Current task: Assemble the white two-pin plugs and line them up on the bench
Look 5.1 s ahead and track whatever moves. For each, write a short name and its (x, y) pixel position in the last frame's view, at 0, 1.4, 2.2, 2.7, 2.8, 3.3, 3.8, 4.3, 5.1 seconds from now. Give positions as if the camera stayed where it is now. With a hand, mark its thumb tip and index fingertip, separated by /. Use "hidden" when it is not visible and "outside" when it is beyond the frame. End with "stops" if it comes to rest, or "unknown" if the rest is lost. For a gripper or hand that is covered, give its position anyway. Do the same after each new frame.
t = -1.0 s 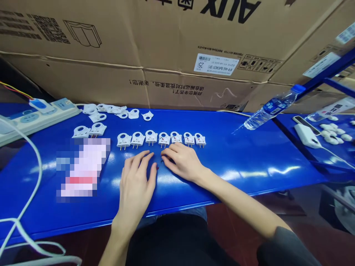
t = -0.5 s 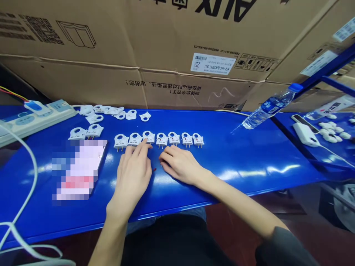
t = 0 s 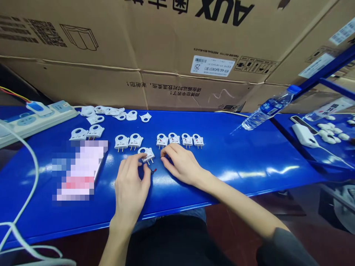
white two-pin plug: (146, 154) (162, 162) (161, 161) (162, 160) (162, 160) (150, 155) (149, 148) (148, 146) (150, 140)
left hand: (147, 163)/(147, 155) (156, 168)/(159, 161) (156, 167)/(155, 158) (159, 168)/(161, 161) (159, 168)/(161, 162) (151, 165)/(151, 159) (155, 165)/(151, 151) (157, 164)/(152, 153) (160, 161)/(152, 147)

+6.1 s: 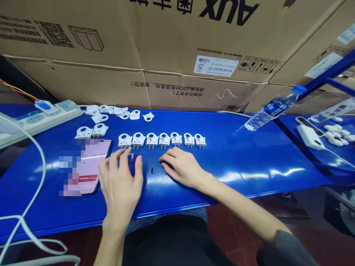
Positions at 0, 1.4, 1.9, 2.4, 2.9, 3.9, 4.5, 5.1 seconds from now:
white two-pin plug: (138, 139) (142, 151) (152, 160) (158, 158) (160, 160) stops
small red and black wire: (153, 170) (156, 165) (161, 156) (159, 157) (161, 156) (162, 159) (162, 159) hidden
left hand: (141, 158)/(134, 146) (140, 163)/(140, 160) (144, 166)/(148, 163) (154, 167)/(155, 163) stops
right hand: (162, 163)/(160, 161) (159, 166)/(157, 165) (166, 158)/(161, 156) stops

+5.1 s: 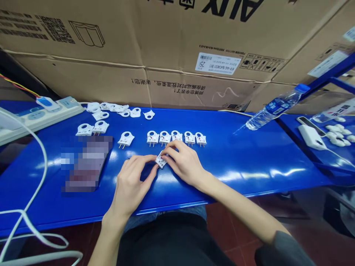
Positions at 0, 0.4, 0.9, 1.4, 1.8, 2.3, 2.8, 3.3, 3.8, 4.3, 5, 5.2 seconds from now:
white two-pin plug: (161, 160) (162, 162) (163, 163) (164, 164) (164, 163) (164, 161) (161, 160) (140, 145) (137, 138) stops
white two-pin plug: (126, 139) (126, 139) (126, 139) (126, 139) (126, 139) (126, 139) (126, 139) (126, 139) (126, 139) (128, 140) (123, 147) (128, 155)
small red and black wire: hidden hidden hidden (132, 157) (132, 157) (132, 157) (132, 157) (132, 157) (132, 157) (132, 157) (132, 157) (140, 159)
left hand: (156, 166)/(158, 159) (157, 166)/(157, 161) (159, 167)/(158, 162) (158, 168)/(160, 163) (159, 169)/(160, 164) (159, 169)/(160, 165) (158, 169)/(160, 166) (138, 151)/(136, 148) (136, 142)/(134, 140) (136, 141)/(134, 137) (126, 155)/(125, 149) (131, 165)/(131, 157)

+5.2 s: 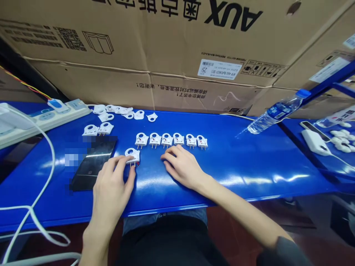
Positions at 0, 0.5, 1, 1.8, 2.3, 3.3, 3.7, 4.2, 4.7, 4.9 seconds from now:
white two-pin plug: (132, 155) (155, 159) (155, 158) (166, 166) (166, 168) (125, 157) (123, 142) stops
small red and black wire: (143, 160) (161, 165) (158, 168) hidden hidden hidden hidden hidden hidden hidden
left hand: (134, 165)/(134, 157) (159, 170)/(159, 163) (155, 170)/(158, 162) (161, 174)/(164, 167) (161, 175)/(164, 167) (124, 163)/(123, 162) (120, 145)/(121, 145) (146, 170)/(142, 154) (162, 181)/(155, 159) (162, 181)/(155, 160)
right hand: (165, 161)/(162, 159) (161, 167)/(162, 166) (159, 173)/(160, 170) (167, 158)/(165, 160) (164, 162)/(163, 163) (181, 172)/(177, 167) (183, 172)/(178, 165) (177, 182)/(177, 162) (169, 177)/(176, 156) (170, 178)/(175, 156)

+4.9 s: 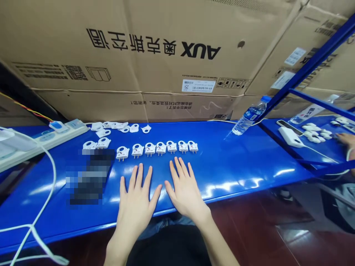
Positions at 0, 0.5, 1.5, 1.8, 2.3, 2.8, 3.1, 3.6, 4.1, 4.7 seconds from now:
small red and black wire: hidden hidden hidden hidden hidden hidden (191, 147) (190, 147) (176, 163) (176, 163)
left hand: (159, 185)/(151, 166) (152, 181)/(147, 166) (151, 184)/(147, 163) stops
right hand: (166, 181)/(169, 161) (176, 173)/(174, 159) (171, 175)/(171, 157) (163, 181)/(161, 164) (188, 150)/(183, 147) (194, 144)/(191, 146) (192, 143)/(190, 145) (192, 143)/(190, 145) (182, 145)/(180, 147) (181, 143)/(179, 145)

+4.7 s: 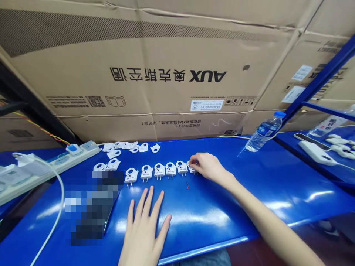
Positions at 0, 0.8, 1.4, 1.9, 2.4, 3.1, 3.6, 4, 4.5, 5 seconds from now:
small red and black wire: (191, 166) (181, 181) stops
right hand: (193, 164)/(191, 166) (186, 168)/(183, 171) (183, 166)/(180, 168) (184, 168)/(181, 171) (175, 168)/(171, 168) (175, 167)/(171, 170) (173, 170)/(173, 171) (183, 174)/(180, 177) (164, 164)/(160, 164) (175, 176)/(169, 166)

